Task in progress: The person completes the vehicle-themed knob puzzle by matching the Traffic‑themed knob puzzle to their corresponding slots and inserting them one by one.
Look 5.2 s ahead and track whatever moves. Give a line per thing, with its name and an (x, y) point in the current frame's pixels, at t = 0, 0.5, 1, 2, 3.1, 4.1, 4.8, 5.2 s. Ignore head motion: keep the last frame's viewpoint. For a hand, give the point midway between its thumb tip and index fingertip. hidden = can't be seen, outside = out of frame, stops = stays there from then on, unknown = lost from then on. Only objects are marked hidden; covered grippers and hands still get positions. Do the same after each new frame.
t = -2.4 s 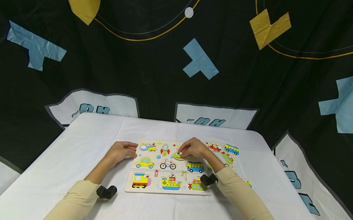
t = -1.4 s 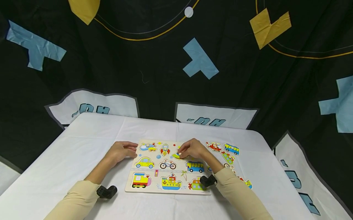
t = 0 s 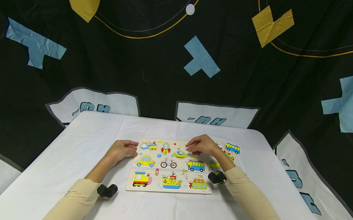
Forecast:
right hand: (183, 147) (196, 143) (201, 141) (211, 142) (211, 143) stops

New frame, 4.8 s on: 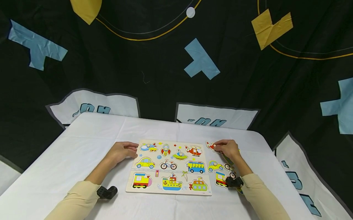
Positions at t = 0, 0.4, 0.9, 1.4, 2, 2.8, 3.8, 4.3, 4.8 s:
red helicopter puzzle piece: (214, 147) (212, 146) (207, 147) (199, 150) (194, 150) stops
right hand: (210, 145) (208, 144) (204, 145) (196, 148) (191, 149) (189, 148) (189, 149) (192, 147) (200, 151)

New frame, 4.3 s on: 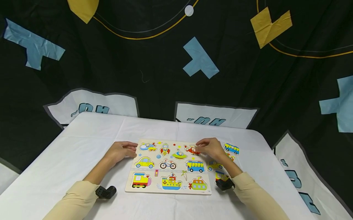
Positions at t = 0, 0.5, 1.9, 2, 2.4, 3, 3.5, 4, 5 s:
yellow car puzzle piece: (215, 166) (215, 166) (214, 165) (214, 165) (214, 165) (214, 165) (214, 162) (207, 157) (180, 155)
right hand: (192, 146) (199, 150) (208, 162) (209, 162) (209, 163) (209, 163) (209, 160) (202, 155) (177, 154)

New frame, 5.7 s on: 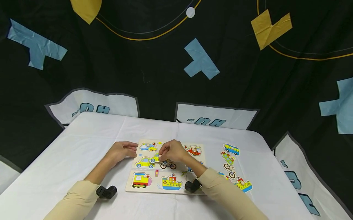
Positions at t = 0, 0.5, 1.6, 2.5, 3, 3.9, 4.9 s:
yellow car puzzle piece: (158, 159) (149, 162) (145, 163) stops
right hand: (156, 157) (147, 160) (141, 161) (142, 161) (150, 154) (183, 149) (216, 152)

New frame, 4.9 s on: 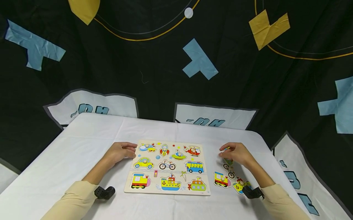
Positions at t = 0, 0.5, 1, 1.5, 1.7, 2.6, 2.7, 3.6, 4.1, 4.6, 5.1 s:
bicycle puzzle piece: (228, 170) (228, 170) (228, 170) (229, 170) (229, 171) (229, 170) (229, 170) (221, 163) (214, 161) (205, 159) (193, 157)
right hand: (215, 152) (223, 161) (224, 167) (224, 168) (224, 168) (223, 168) (223, 167) (215, 160) (207, 158) (198, 156) (186, 155)

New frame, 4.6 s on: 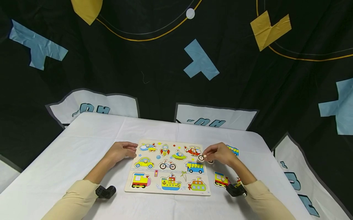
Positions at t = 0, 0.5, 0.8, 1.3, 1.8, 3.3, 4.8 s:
bicycle puzzle piece: (206, 159) (193, 157) (186, 158) (176, 163) (170, 165) stops
right hand: (199, 156) (186, 155) (179, 157) (170, 161) (164, 164) (162, 164) (202, 140)

